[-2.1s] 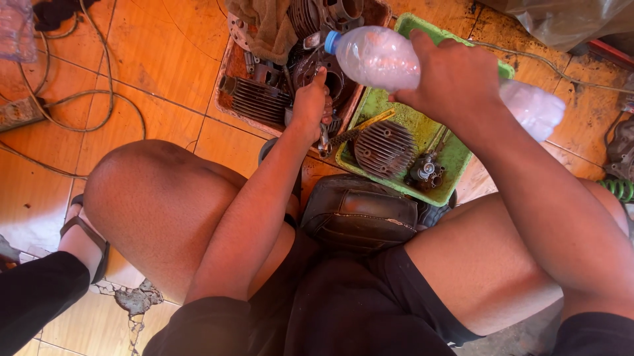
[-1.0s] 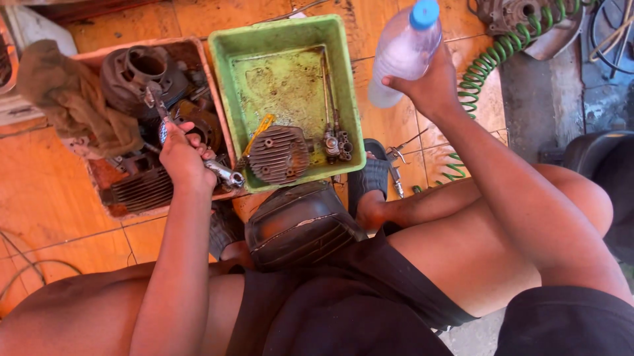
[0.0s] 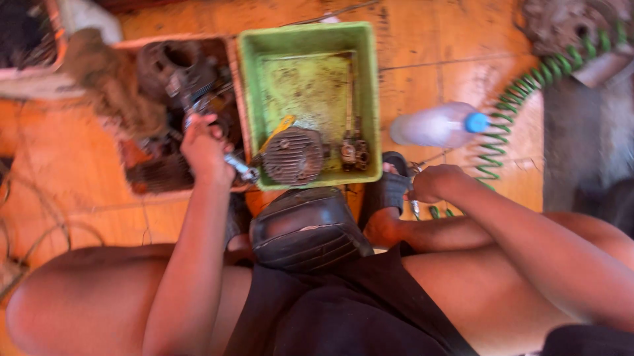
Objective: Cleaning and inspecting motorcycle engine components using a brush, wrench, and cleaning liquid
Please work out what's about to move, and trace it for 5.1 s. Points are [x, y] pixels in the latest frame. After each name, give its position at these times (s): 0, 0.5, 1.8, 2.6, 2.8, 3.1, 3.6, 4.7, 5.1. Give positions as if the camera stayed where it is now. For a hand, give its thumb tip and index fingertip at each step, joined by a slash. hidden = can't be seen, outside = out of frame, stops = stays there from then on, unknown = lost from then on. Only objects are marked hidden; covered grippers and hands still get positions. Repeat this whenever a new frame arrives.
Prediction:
curved metal kick-start lever: [205, 129] [179, 156] [173, 157] [208, 174] [210, 172] [210, 161] [209, 160] [214, 150] [225, 144]
yellow-handled wire brush: [274, 135] [274, 135] [238, 68] [208, 135] [213, 136] [212, 135] [210, 111] [219, 117] [229, 104]
left hand: [195, 120]/[214, 119] [159, 140]/[187, 137] [156, 147]/[178, 153] [204, 166]/[220, 174] [203, 163]/[223, 174] [200, 158]/[227, 171] [201, 159]/[224, 169] [201, 150]/[224, 164] [223, 143]/[227, 160]
right hand: [402, 196]/[422, 190] [286, 156]/[292, 148] [265, 88]/[258, 75] [241, 155]/[229, 146] [243, 149]/[226, 142] [241, 157]/[224, 148] [239, 130]/[224, 123] [255, 148]/[238, 135] [261, 132]/[250, 121]

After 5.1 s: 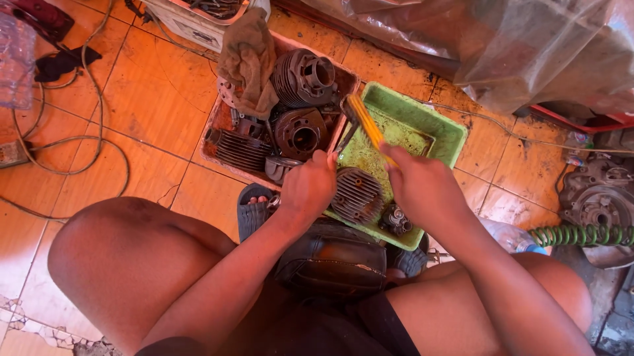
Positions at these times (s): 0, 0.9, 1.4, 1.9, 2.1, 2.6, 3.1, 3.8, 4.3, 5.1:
curved metal kick-start lever: [333, 156] [333, 133] [286, 100] [261, 85] [286, 78] [303, 87] [299, 117] [277, 129] [276, 143] [355, 147]
yellow-handled wire brush: [373, 133] [371, 111] [388, 72] [403, 111] [408, 115] [401, 120] [402, 125] [397, 130] [398, 135] [403, 125]
left hand: [334, 155]/[322, 169] [335, 130]/[321, 147] [296, 68]/[306, 97] [268, 36]/[260, 61] [308, 29]/[295, 63] [321, 81]/[324, 87] [300, 103]/[300, 105] [263, 143]/[255, 131] [263, 171]/[258, 175] [343, 212]/[347, 207]
right hand: [392, 169]/[382, 154] [391, 127]/[381, 118] [401, 118]/[397, 88] [418, 150]/[417, 123] [422, 154]/[422, 127] [417, 157]/[418, 135] [417, 160]/[420, 138] [414, 164]/[415, 141] [416, 168]/[415, 151] [429, 158]/[426, 131]

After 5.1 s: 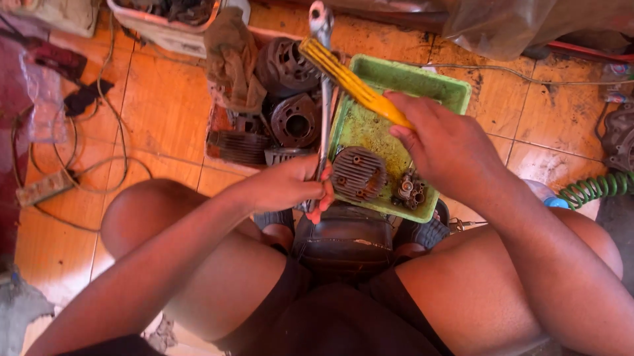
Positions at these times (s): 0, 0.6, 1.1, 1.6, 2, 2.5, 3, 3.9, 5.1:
clear plastic bottle with blue cap: [535, 192] [535, 192] [535, 192] [535, 192] [535, 192] [508, 192] [506, 175] [539, 120] [508, 127]
curved metal kick-start lever: [326, 124] [306, 120] [301, 119] [307, 128] [307, 142] [370, 166] [355, 159] [306, 153] [282, 145]
yellow-handled wire brush: [361, 91] [358, 93] [342, 78] [327, 107] [490, 93] [539, 168] [537, 125] [465, 68] [320, 90]
left hand: [324, 190]/[327, 185] [308, 146]/[292, 157] [289, 145]/[280, 158] [286, 158]/[275, 165] [286, 173]/[269, 178] [343, 193]/[318, 195] [336, 185]/[310, 189] [290, 182]/[267, 194] [268, 180]/[252, 192]
right hand: [392, 120]/[388, 93] [382, 123]/[373, 97] [360, 116]/[355, 102] [353, 134]/[344, 123] [484, 122]/[516, 126] [527, 214]/[560, 206] [527, 166]/[551, 159] [464, 104]/[495, 106] [343, 117]/[327, 90]

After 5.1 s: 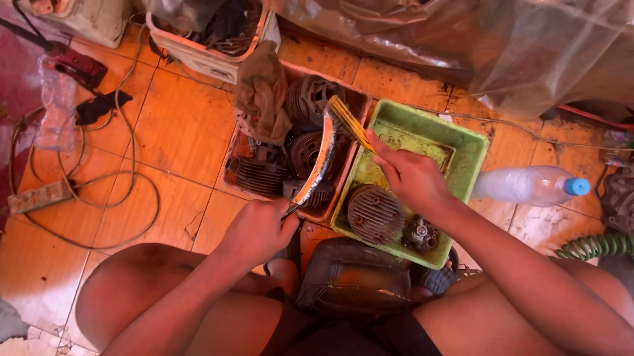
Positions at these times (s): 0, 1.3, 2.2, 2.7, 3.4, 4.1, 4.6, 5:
curved metal kick-start lever: [312, 181] [329, 169] [383, 168] [377, 158] [376, 189] [367, 188] [352, 182] [336, 179]
yellow-handled wire brush: [359, 133] [380, 127] [451, 139] [470, 162] [484, 139] [427, 151] [385, 154] [389, 113]
left hand: [295, 215]/[277, 226] [327, 208]/[311, 224] [375, 202]/[379, 214] [378, 198]/[395, 208] [378, 202]/[351, 238] [375, 204]/[358, 226] [361, 198]/[338, 214] [351, 191]/[328, 208]
right hand: [379, 161]/[367, 135] [394, 166]/[389, 132] [449, 185]/[467, 143] [477, 209]/[492, 173] [472, 193]/[484, 157] [436, 193]/[431, 162] [404, 197]/[391, 165] [394, 163]/[394, 122]

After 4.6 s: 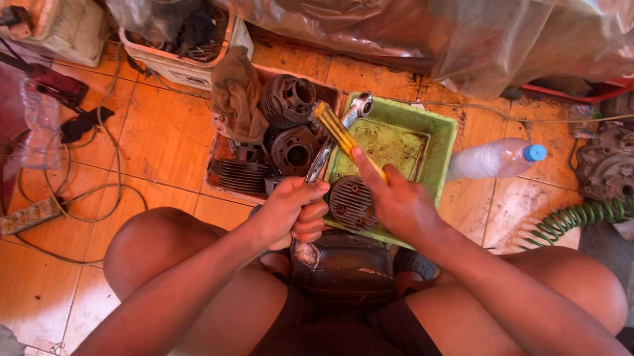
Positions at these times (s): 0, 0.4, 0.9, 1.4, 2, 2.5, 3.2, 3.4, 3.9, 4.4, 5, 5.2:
curved metal kick-start lever: [317, 170] [304, 170] [312, 170] [333, 171] [335, 153] [341, 151] [312, 161] [307, 167] [312, 176] [291, 137] [283, 116] [292, 109]
yellow-handled wire brush: [348, 143] [347, 105] [347, 129] [370, 156] [385, 134] [369, 143] [358, 113] [356, 128] [360, 120] [337, 137] [340, 91] [366, 60]
left hand: [328, 185]/[307, 202] [320, 181]/[299, 198] [320, 184]/[315, 202] [326, 187]/[326, 202] [326, 173]/[323, 189] [333, 166]/[328, 181] [321, 180]/[304, 197] [317, 186]/[296, 204] [308, 188]/[289, 195] [252, 146]/[255, 149] [276, 118]/[253, 125] [295, 113]/[270, 122]
right hand: [371, 182]/[354, 153] [358, 152]/[352, 113] [350, 163]/[353, 129] [373, 149]/[367, 136] [392, 132]/[376, 119] [376, 139]/[359, 128] [376, 152]/[368, 120] [373, 163]/[362, 135] [393, 172]/[373, 134] [375, 196]/[353, 144] [369, 148]/[357, 101] [385, 123]/[380, 76]

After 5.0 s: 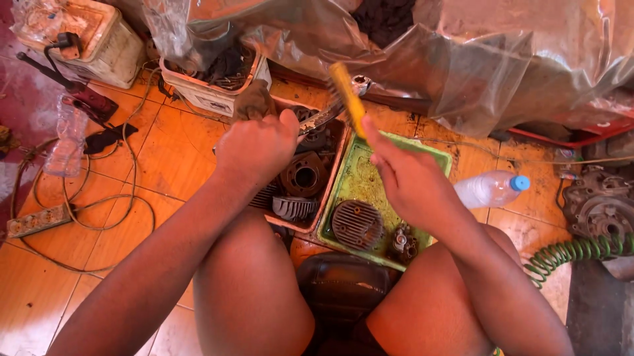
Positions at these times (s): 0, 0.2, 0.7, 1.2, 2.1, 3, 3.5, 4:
curved metal kick-start lever: [303, 129] [311, 123] [313, 140] [311, 198] [322, 186] [304, 169] [309, 195] [320, 191]
yellow-handled wire brush: [355, 109] [376, 86] [364, 116] [327, 185] [375, 147] [414, 124] [411, 126] [407, 129]
left hand: [297, 130]/[277, 134] [314, 127]/[292, 133] [307, 134]/[307, 171] [298, 188]/[305, 222] [333, 198]/[314, 228] [312, 178]/[323, 181] [309, 180]/[321, 195] [321, 197]/[331, 179]
right hand: [377, 157]/[368, 118] [391, 138]/[388, 100] [384, 164]/[376, 122] [367, 215]/[344, 198] [393, 190]/[389, 156] [426, 163]/[427, 125] [422, 162]/[421, 125] [418, 163]/[418, 126]

